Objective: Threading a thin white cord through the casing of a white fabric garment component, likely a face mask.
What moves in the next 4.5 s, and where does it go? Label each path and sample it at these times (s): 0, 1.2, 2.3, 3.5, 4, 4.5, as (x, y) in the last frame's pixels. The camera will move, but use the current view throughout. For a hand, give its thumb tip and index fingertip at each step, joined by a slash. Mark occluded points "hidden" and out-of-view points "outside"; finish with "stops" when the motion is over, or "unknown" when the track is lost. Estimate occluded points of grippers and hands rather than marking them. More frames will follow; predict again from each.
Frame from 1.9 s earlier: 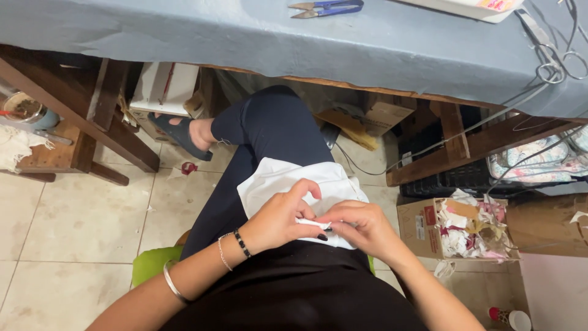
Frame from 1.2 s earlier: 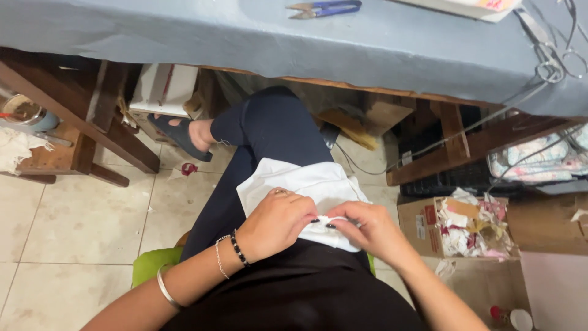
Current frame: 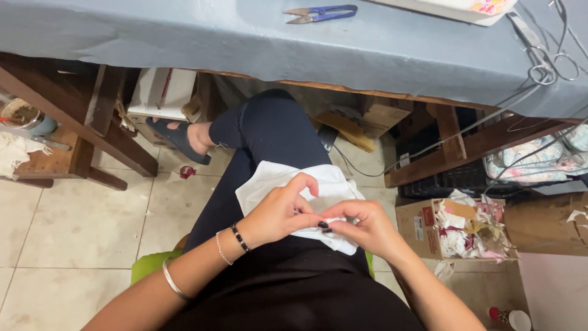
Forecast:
white fabric piece with threaded cord: (308, 198) (320, 221) (305, 215) (323, 209) (313, 206) (311, 206)
left hand: (320, 222)/(315, 197) (328, 208)/(330, 203) (332, 228)/(326, 199) (302, 222)/(301, 229) (315, 223)/(312, 229) (311, 229)/(313, 231)
right hand: (324, 229)/(322, 219) (352, 202)/(347, 198) (332, 223)/(328, 216) (363, 209)/(361, 204) (331, 226)/(325, 217) (326, 226)/(326, 221)

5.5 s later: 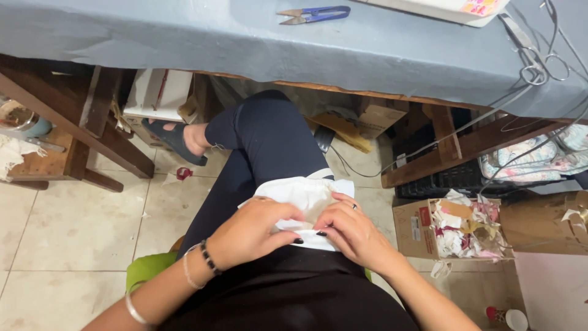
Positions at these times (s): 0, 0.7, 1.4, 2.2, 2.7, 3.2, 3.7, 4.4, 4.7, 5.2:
white fabric piece with threaded cord: (303, 204) (310, 210) (314, 206) (309, 185) (306, 172) (307, 176) (308, 173) (305, 170) (306, 184) (313, 192)
left hand: (295, 238)/(301, 221) (279, 230)/(284, 238) (219, 238)/(235, 258) (303, 202)/(301, 212) (306, 208)/(308, 207) (301, 205)/(306, 202) (310, 214)/(303, 188) (297, 208)/(301, 209) (262, 234)/(268, 242) (287, 274)/(299, 271)
right hand: (320, 231)/(319, 227) (332, 236)/(337, 229) (395, 192)/(397, 181) (336, 143)/(317, 148) (322, 211)/(319, 202) (321, 209)/(324, 206) (318, 219)/(312, 207) (314, 215)/(316, 202) (340, 225)/(343, 208) (362, 179)/(347, 172)

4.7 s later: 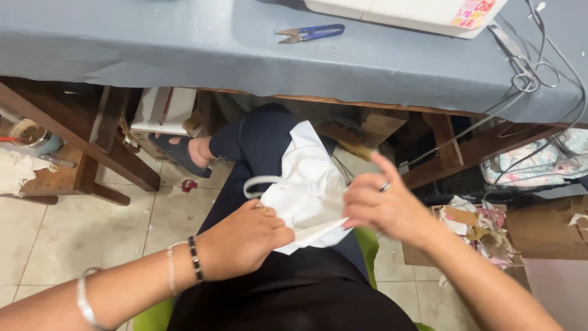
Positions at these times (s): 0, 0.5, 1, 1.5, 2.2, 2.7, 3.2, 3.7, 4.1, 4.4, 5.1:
white fabric piece with threaded cord: (309, 191) (315, 198) (308, 187) (309, 187) (312, 192) (312, 188) (310, 193) (309, 190) (310, 189) (310, 189) (309, 204)
left hand: (267, 241)/(273, 249) (292, 279)/(303, 276) (311, 210)/(307, 218) (309, 221)/(315, 215) (299, 221)/(306, 217) (308, 228)/(308, 233) (297, 227)/(287, 239) (307, 233)/(307, 226) (311, 251)/(311, 226) (308, 240)/(310, 243) (276, 250)/(275, 266)
right hand: (343, 231)/(345, 214) (361, 184)/(347, 178) (329, 206)/(316, 195) (319, 225)/(316, 221) (332, 219)/(330, 216) (323, 231)/(325, 221) (333, 217)/(333, 207) (325, 240)/(320, 234) (323, 239)/(319, 234) (321, 241)/(320, 236) (342, 234)/(342, 225)

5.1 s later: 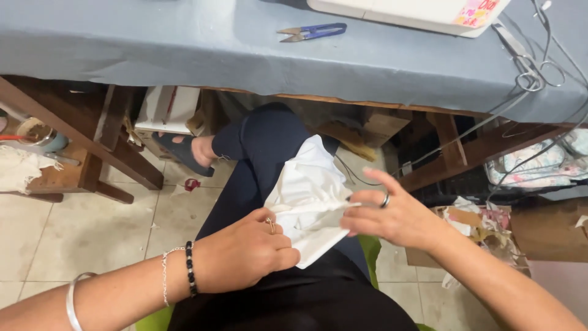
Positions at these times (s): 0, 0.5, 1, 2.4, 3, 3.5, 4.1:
white fabric piece with threaded cord: (309, 202) (310, 208) (307, 198) (396, 208) (318, 224) stops
left hand: (276, 248)/(275, 264) (292, 287)/(297, 298) (285, 270)/(301, 276) (327, 161)/(325, 158) (294, 209)/(301, 199) (314, 209)/(318, 204) (314, 221)/(313, 195)
right hand: (342, 232)/(342, 223) (360, 148)/(345, 163) (351, 139)/(343, 131) (505, 129)/(482, 129) (346, 201)/(347, 199) (326, 213)/(324, 207) (325, 214)/(321, 208)

